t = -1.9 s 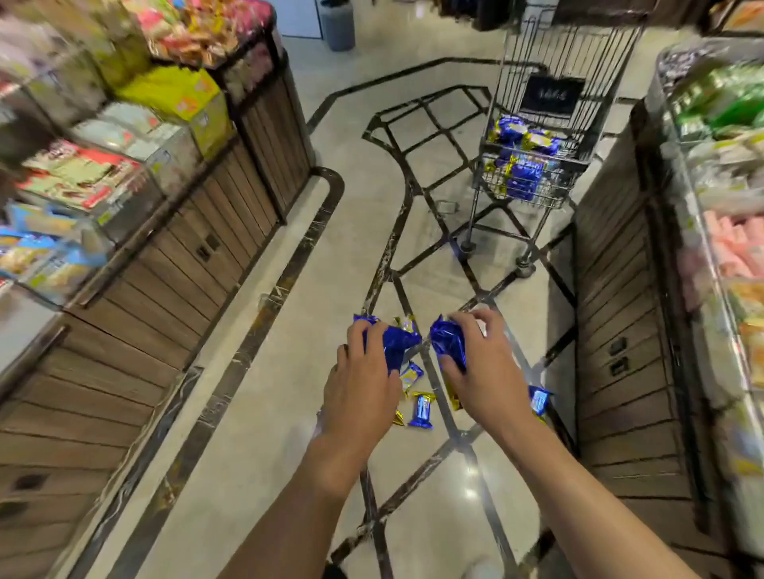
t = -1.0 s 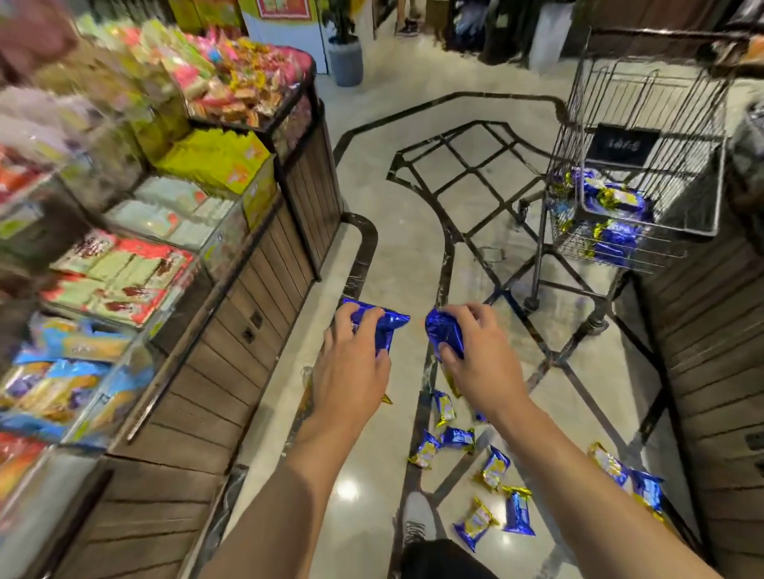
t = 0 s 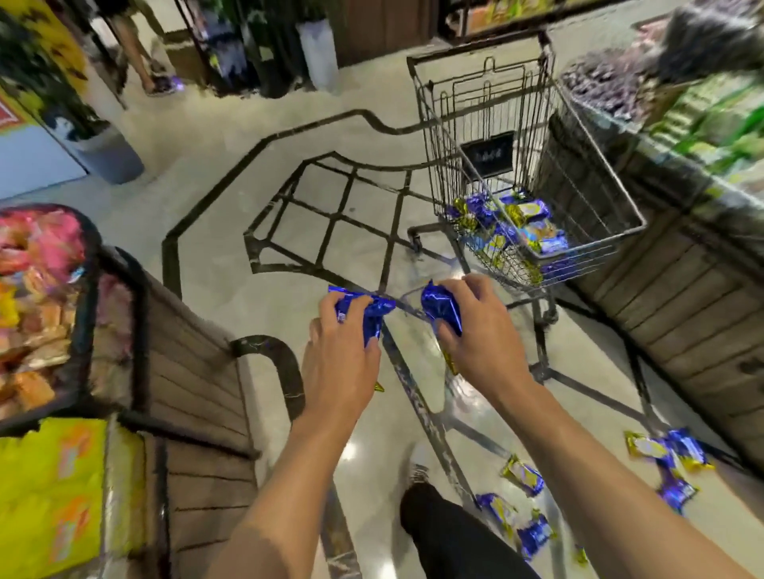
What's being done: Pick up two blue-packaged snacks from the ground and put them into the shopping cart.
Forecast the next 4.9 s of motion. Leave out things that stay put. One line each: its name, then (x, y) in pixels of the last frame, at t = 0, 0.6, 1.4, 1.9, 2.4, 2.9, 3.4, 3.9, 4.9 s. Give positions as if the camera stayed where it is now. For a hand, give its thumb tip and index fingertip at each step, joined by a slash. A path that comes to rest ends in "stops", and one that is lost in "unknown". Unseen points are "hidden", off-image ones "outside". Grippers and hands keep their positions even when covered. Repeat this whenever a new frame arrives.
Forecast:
blue and gold snack pack: (365, 316) (428, 144) (517, 90) (510, 142) (493, 190) hidden hidden hidden hidden
blue and gold snack pack: (442, 309) (479, 146) (543, 96) (524, 145) (506, 201) (507, 180) hidden hidden hidden
left hand: (375, 339)/(366, 296) (428, 158)/(429, 131) (514, 99)/(522, 81) (504, 148)/(513, 137) (491, 196)/(498, 186) (509, 161)/(520, 154) (559, 142)/(577, 141) (557, 264)/(596, 264) outside
right hand: (436, 319)/(443, 284) (474, 164)/(488, 145) (536, 113)/(552, 104) (517, 153)/(532, 150) (498, 205)/(515, 205) (522, 174)/(535, 176) (561, 156)/(585, 152) (578, 286)/(621, 295) outside

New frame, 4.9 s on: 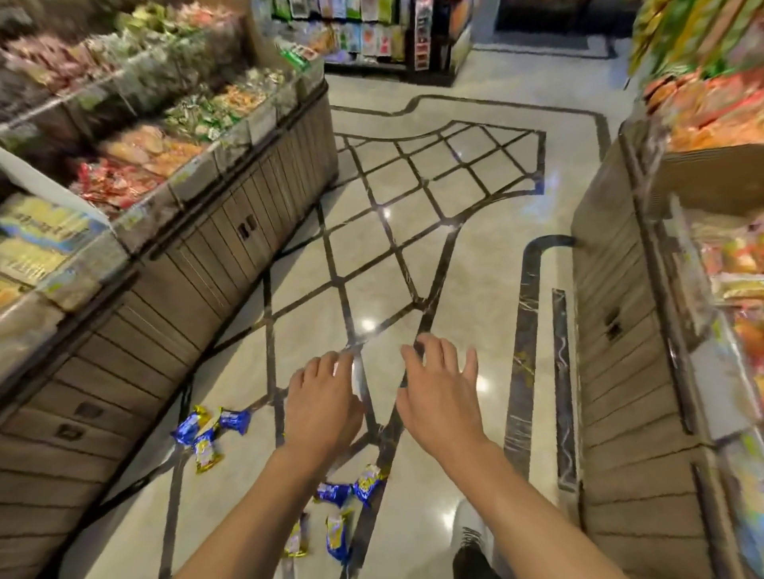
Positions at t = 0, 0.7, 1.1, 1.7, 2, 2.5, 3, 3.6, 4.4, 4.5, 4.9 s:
blue and gold snack pack: (368, 482) (368, 482) (368, 482) (368, 482) (368, 482) (368, 482) (368, 482) (361, 485) (342, 464) (337, 454) (341, 451)
blue and gold snack pack: (337, 416) (337, 416) (337, 416) (337, 416) (337, 416) (337, 416) (337, 416) (347, 462) (327, 436) (322, 425) (301, 416)
left hand: (359, 391)/(351, 344) (311, 297)/(281, 276) (261, 310)/(226, 304) (310, 379)/(292, 396) (344, 427)/(327, 443) (347, 455)/(333, 469) (359, 474)/(346, 492) (363, 473)/(350, 492) (349, 455)/(330, 477) (347, 443)/(325, 471) (346, 439)/(315, 480)
right hand: (405, 395)/(407, 354) (347, 277)/(323, 256) (289, 273)/(258, 264) (319, 357)/(297, 363) (339, 403)/(322, 409) (343, 430)/(328, 435) (348, 442)/(335, 455) (357, 456)/(342, 468) (330, 436)/(314, 444) (324, 424)/(306, 431) (300, 413)/(266, 432)

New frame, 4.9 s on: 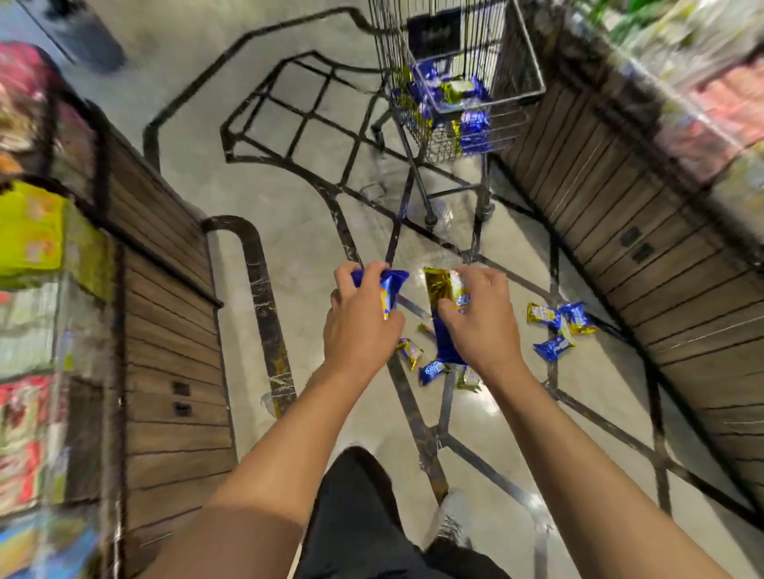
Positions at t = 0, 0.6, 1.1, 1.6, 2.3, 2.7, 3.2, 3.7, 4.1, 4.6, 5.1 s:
blue and gold snack pack: (384, 291) (246, 88) outside outside outside outside (459, 37) (455, 34) hidden hidden hidden
blue and gold snack pack: (448, 308) (320, 152) (321, 16) outside outside (464, 32) (465, 81) (464, 83) hidden hidden hidden
left hand: (396, 313)/(387, 267) (302, 157)/(294, 112) (303, 35)/outside outside outside (449, 24)/(460, 5) (447, 83)/(455, 72) (446, 80)/(455, 70) (465, 33)/(479, 26) (461, 40)/(483, 35) (392, 166)/(426, 166)
right hand: (443, 298)/(452, 269) (329, 152)/(340, 126) (327, 27)/(335, 8) outside outside (463, 36)/(480, 36) (463, 87)/(477, 91) (464, 86)/(480, 91) (472, 44)/(489, 43) (459, 47)/(480, 46) (330, 200)/(345, 218)

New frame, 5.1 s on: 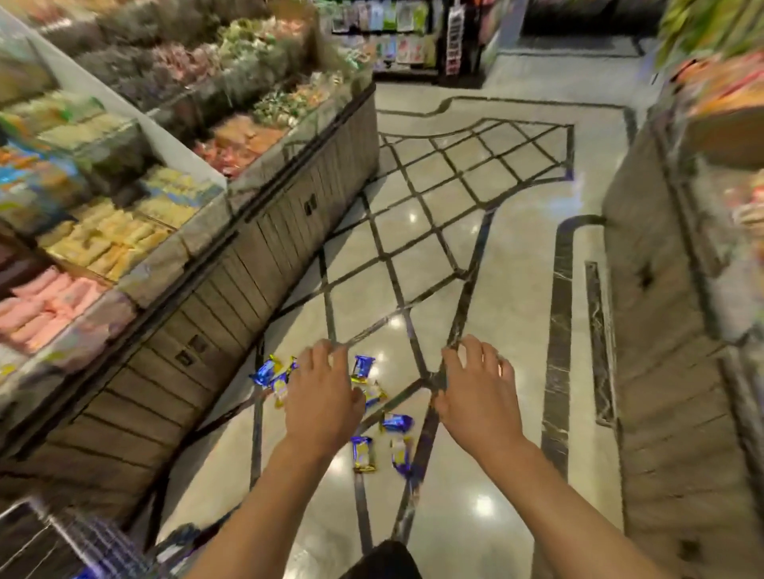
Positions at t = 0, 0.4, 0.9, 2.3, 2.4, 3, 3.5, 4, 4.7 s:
blue and gold snack pack: (371, 392) (371, 392) (371, 392) (371, 392) (371, 392) (360, 402) (352, 393) (335, 313) (415, 316)
blue and gold snack pack: (362, 368) (362, 368) (362, 368) (362, 368) (362, 368) (359, 381) (347, 367) (322, 285) (369, 297)
left hand: (359, 393)/(343, 351) (427, 290)/(407, 260) (410, 232)/(382, 216) (351, 347)/(339, 362) (355, 362)/(344, 377) (363, 392)/(349, 403) (357, 387)/(342, 394) (339, 305)/(319, 316) (410, 311)/(400, 327)
right hand: (444, 403)/(448, 359) (465, 294)/(461, 257) (435, 219)/(421, 197) (350, 333)/(333, 338) (353, 346)/(337, 352) (368, 374)/(355, 385) (351, 367)/(339, 375) (324, 288)/(301, 292) (368, 302)/(345, 314)

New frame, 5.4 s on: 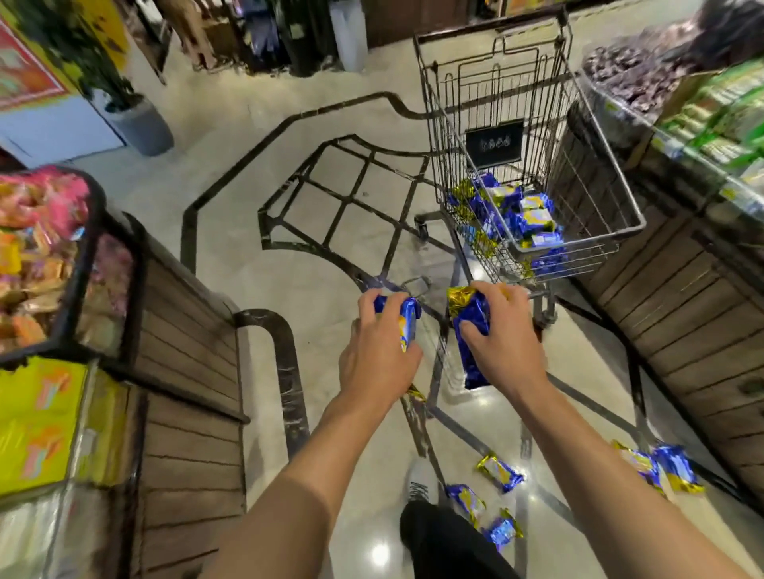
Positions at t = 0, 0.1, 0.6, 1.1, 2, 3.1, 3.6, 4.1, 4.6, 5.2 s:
blue and gold snack pack: (402, 324) (407, 274) (447, 132) (504, 77) (543, 133) hidden hidden hidden hidden hidden
blue and gold snack pack: (472, 333) (467, 290) (494, 162) (532, 129) (538, 172) (534, 174) hidden hidden hidden hidden
left hand: (413, 342)/(406, 296) (416, 297)/(409, 253) (453, 163)/(456, 129) (504, 109)/(512, 85) (536, 155)/(550, 145) (545, 156)/(557, 155) (580, 157)/(608, 157) (562, 322)/(609, 332) (574, 459)/(622, 484) (510, 487)/(531, 495)
right hand: (468, 319)/(476, 283) (462, 279)/(471, 245) (489, 160)/(506, 136) (533, 127)/(550, 113) (532, 169)/(553, 166) (545, 171)/(555, 176) (584, 172)/(605, 174) (529, 363)/(557, 385) (530, 518)/(559, 557) (478, 504)/(493, 522)

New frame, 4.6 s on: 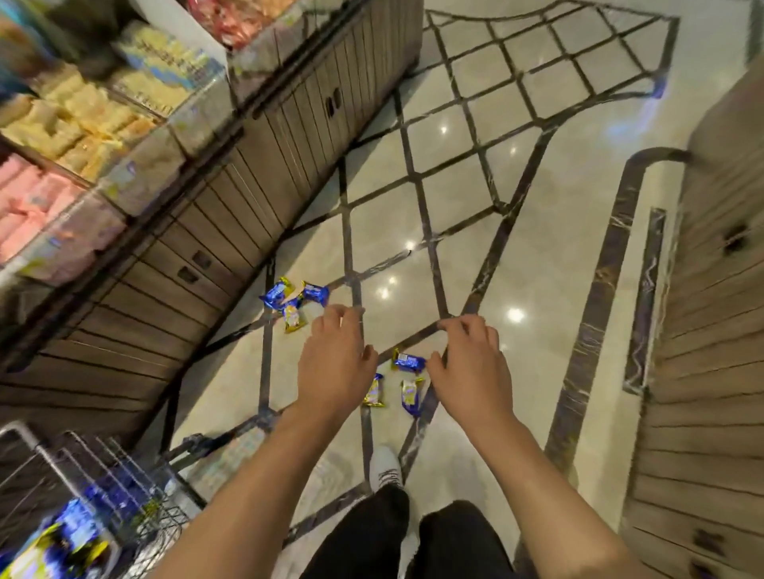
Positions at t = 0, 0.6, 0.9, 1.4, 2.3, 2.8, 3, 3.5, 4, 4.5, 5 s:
blue and gold snack pack: (374, 389) (374, 389) (374, 389) (374, 387) (361, 344) (252, 339) (163, 410) outside outside outside outside
blue and gold snack pack: (411, 395) (411, 395) (411, 395) (409, 390) (386, 348) (308, 328) (222, 379) outside outside outside outside
left hand: (366, 348)/(358, 311) (384, 377)/(376, 361) (384, 388)/(377, 368) (379, 393)/(371, 373) (363, 357)/(355, 330) (266, 363)/(232, 317) (184, 432)/(122, 390) outside outside outside outside
right hand: (438, 351)/(442, 321) (413, 389)/(414, 372) (400, 398)/(405, 378) (404, 396)/(406, 374) (386, 351)/(381, 331) (305, 339)/(288, 299) (221, 392)/(193, 347) outside outside outside outside

